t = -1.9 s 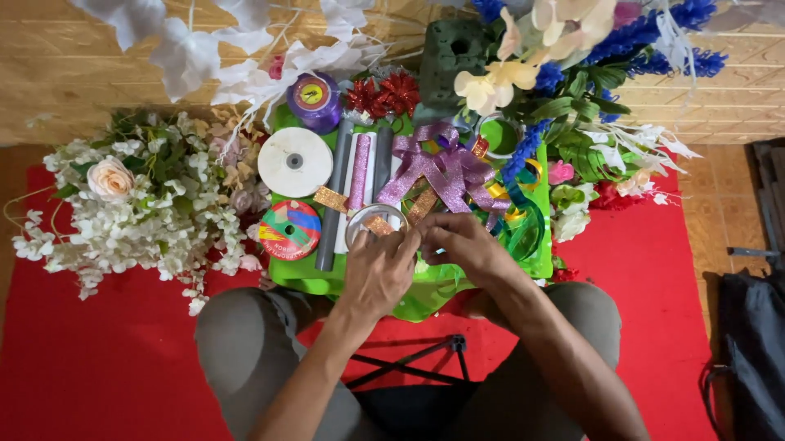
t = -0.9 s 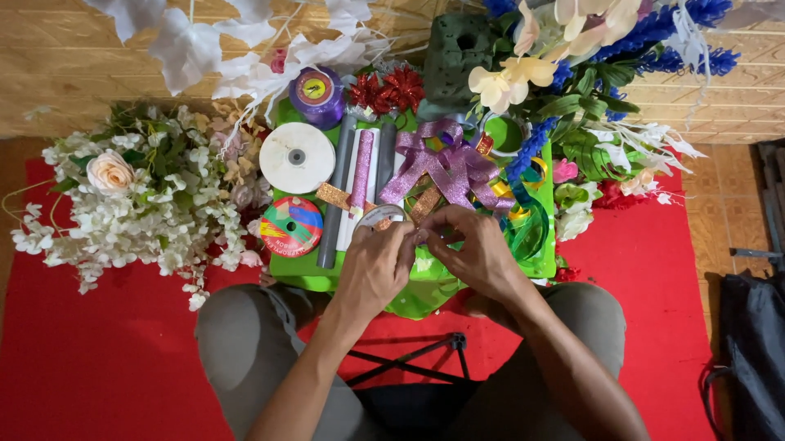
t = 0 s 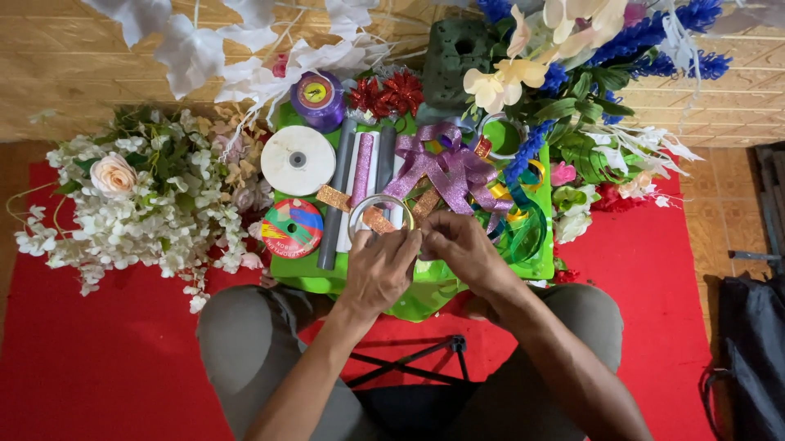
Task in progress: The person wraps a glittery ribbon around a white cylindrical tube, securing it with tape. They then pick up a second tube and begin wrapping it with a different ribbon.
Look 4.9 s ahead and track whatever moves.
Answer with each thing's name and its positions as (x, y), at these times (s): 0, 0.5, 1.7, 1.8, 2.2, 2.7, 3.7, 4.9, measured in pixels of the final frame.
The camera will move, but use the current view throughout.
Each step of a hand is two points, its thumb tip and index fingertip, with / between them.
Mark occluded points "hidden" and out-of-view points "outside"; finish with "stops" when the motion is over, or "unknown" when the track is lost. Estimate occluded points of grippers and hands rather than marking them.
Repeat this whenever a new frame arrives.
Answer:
roll of tape: (380, 219) (382, 216) (383, 228) (383, 227) (376, 224) (382, 218) (283, 161) (283, 159)
left hand: (413, 241)/(420, 239) (402, 230)/(407, 225) (404, 240)/(409, 233) (403, 242)/(408, 234) (402, 236)/(409, 230) (398, 232)/(405, 227) (309, 172)/(314, 149) (360, 230)/(357, 212)
right hand: (423, 236)/(415, 236) (409, 237)/(407, 221) (417, 233)/(412, 233) (418, 230)/(412, 232) (418, 230)/(412, 230) (420, 215)/(408, 219) (429, 205)/(424, 208) (421, 215)/(426, 209)

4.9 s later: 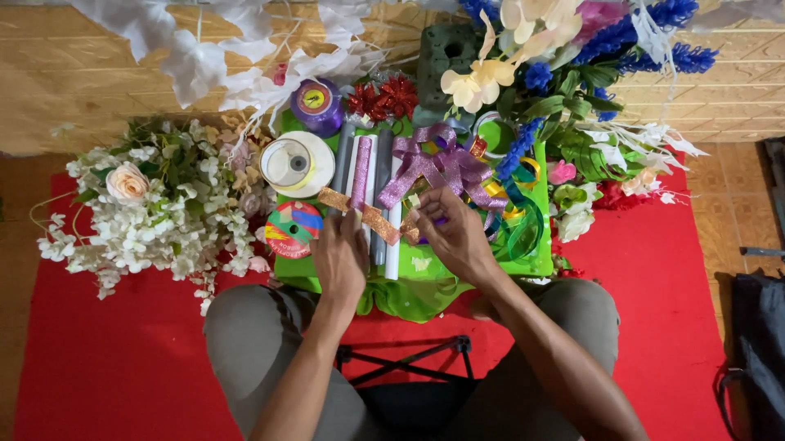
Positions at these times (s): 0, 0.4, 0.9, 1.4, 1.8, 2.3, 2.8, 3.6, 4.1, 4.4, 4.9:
tube wrapped in purple glitter ribbon: (361, 180) (361, 180) (358, 179) (311, 157) (326, 159) (345, 161) (377, 164) (386, 173) (405, 180) stops
copper glitter ribbon strip: (381, 225) (381, 225) (381, 225) (363, 214) (362, 219) (368, 222) (377, 225) (395, 215) (395, 227) stops
left hand: (359, 230)/(356, 213) (363, 231)/(350, 219) (349, 230)/(344, 227) (324, 208)/(315, 194) (340, 207)/(325, 187) (361, 217)/(364, 196) (383, 223)/(386, 215) (389, 231)/(382, 212) (383, 238)/(392, 227) stops
right hand: (414, 213)/(420, 208) (411, 215)/(419, 208) (407, 228)/(412, 210) (380, 235)/(388, 209) (388, 230)/(414, 193) (392, 250)/(406, 201) (388, 233)/(408, 200) (402, 224)/(419, 185) (410, 226)/(439, 176) (408, 228)/(439, 178) (402, 231)/(432, 178)

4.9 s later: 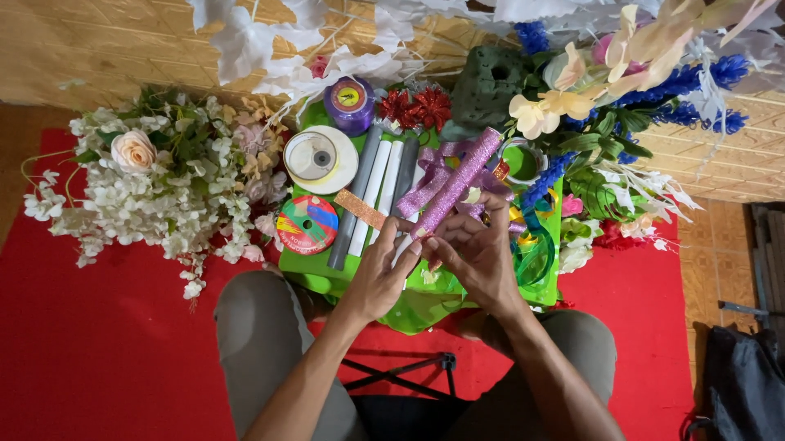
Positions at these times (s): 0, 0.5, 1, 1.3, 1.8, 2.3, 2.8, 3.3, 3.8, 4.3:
right hand: (433, 244)/(471, 195) (433, 243)/(480, 190) (435, 243)/(481, 190) (435, 242)/(482, 190) (468, 220)/(463, 217) (428, 238)/(426, 237) (427, 236)/(425, 237) (430, 241)/(425, 243) (424, 235)/(423, 246) (425, 233)/(423, 251)

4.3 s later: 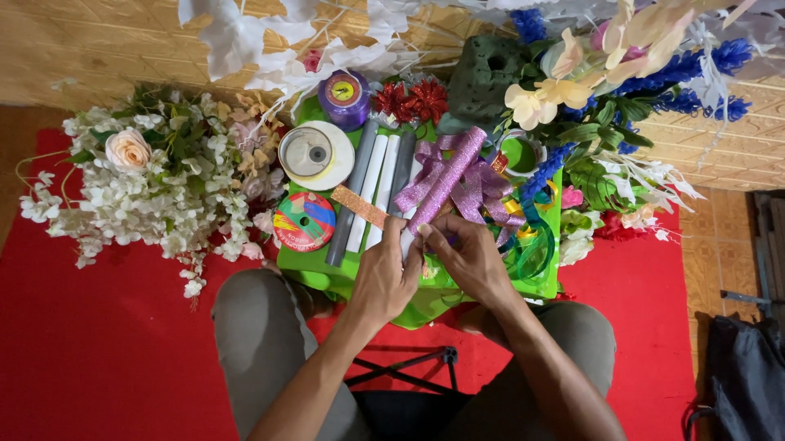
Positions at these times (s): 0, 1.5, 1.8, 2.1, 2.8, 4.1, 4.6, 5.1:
tube wrapped in purple glitter ribbon: (442, 189) (445, 190) (444, 188) (444, 185) (435, 186) (431, 179) (423, 175) (423, 176)
copper glitter ribbon strip: hidden hidden hidden hidden (407, 238) (420, 251) (417, 247) (422, 241)
left hand: (415, 244)/(415, 233) (402, 226)/(410, 239) (407, 221)/(413, 239) (402, 222)/(411, 239) (399, 221)/(409, 235) (393, 230)/(406, 228) (386, 226)/(395, 215) (387, 230)/(395, 216)
right hand: (422, 228)/(420, 246) (411, 238)/(437, 235) (412, 233)/(431, 219) (403, 237)/(412, 228) (408, 242)/(414, 234) (419, 239)/(419, 239) (426, 239)/(425, 244) (439, 236)/(433, 241)

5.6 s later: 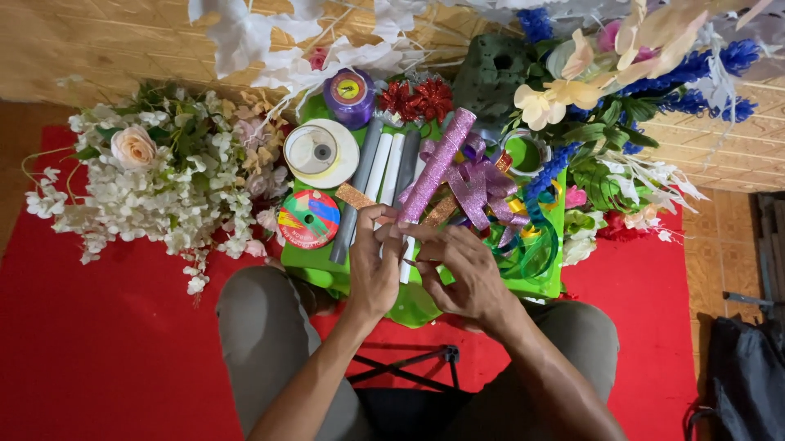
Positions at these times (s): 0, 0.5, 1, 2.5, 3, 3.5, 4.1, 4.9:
tube wrapped in purple glitter ribbon: (432, 176) (436, 177) (441, 182) (448, 192) (444, 189) (443, 191) (450, 195) (473, 221)
copper glitter ribbon strip: (428, 240) (429, 239) (421, 244) hidden hidden (410, 243) (412, 243) (416, 265)
left hand: (395, 230)/(398, 216) (401, 232)/(404, 215) (404, 238)/(407, 218) (413, 236)/(414, 241) (397, 227)/(400, 227) (395, 227)/(402, 211) (401, 223)/(419, 211) (412, 242)/(439, 219)
right hand: (417, 266)/(410, 261) (454, 239)/(450, 245) (430, 236)/(427, 244) (420, 241)/(422, 248) (416, 244)/(415, 251) (414, 247)/(420, 241) (409, 246)/(409, 250) (422, 254)/(429, 252)

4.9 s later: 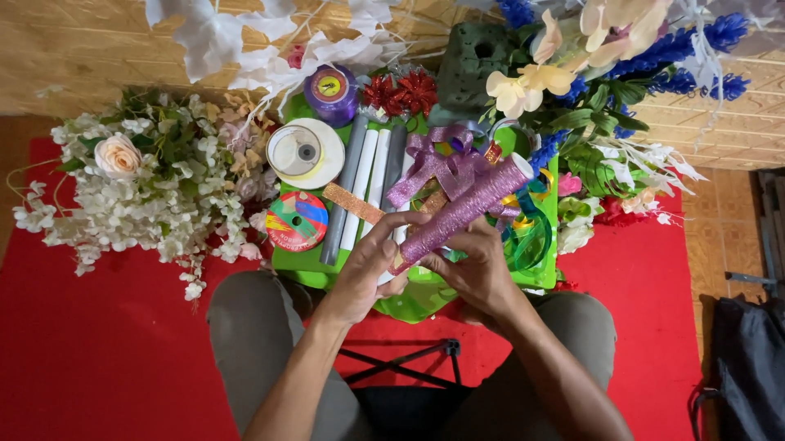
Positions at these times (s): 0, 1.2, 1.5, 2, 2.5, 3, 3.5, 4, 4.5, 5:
tube wrapped in purple glitter ribbon: (456, 217) (471, 223) (469, 223) (465, 212) (462, 217) (465, 209) (469, 201) stops
copper glitter ribbon strip: (400, 265) (413, 258) (413, 256) (404, 237) (408, 230) (396, 226) (415, 229) (418, 228) stops
left hand: (394, 242)/(423, 216) (411, 254)/(420, 221) (410, 257)/(413, 215) (414, 248)/(408, 200) (395, 232)/(383, 206) (397, 235)/(387, 219) (405, 243)/(412, 237) (426, 258)/(434, 254) (413, 260)/(422, 256) (412, 260)/(420, 254)
right hand: (405, 253)/(412, 251) (419, 259)/(419, 248) (441, 273)/(435, 236) (419, 259)/(404, 235) (426, 254)/(415, 235) (430, 241)/(425, 222) (431, 235)/(426, 216) (431, 230)/(426, 218) stops

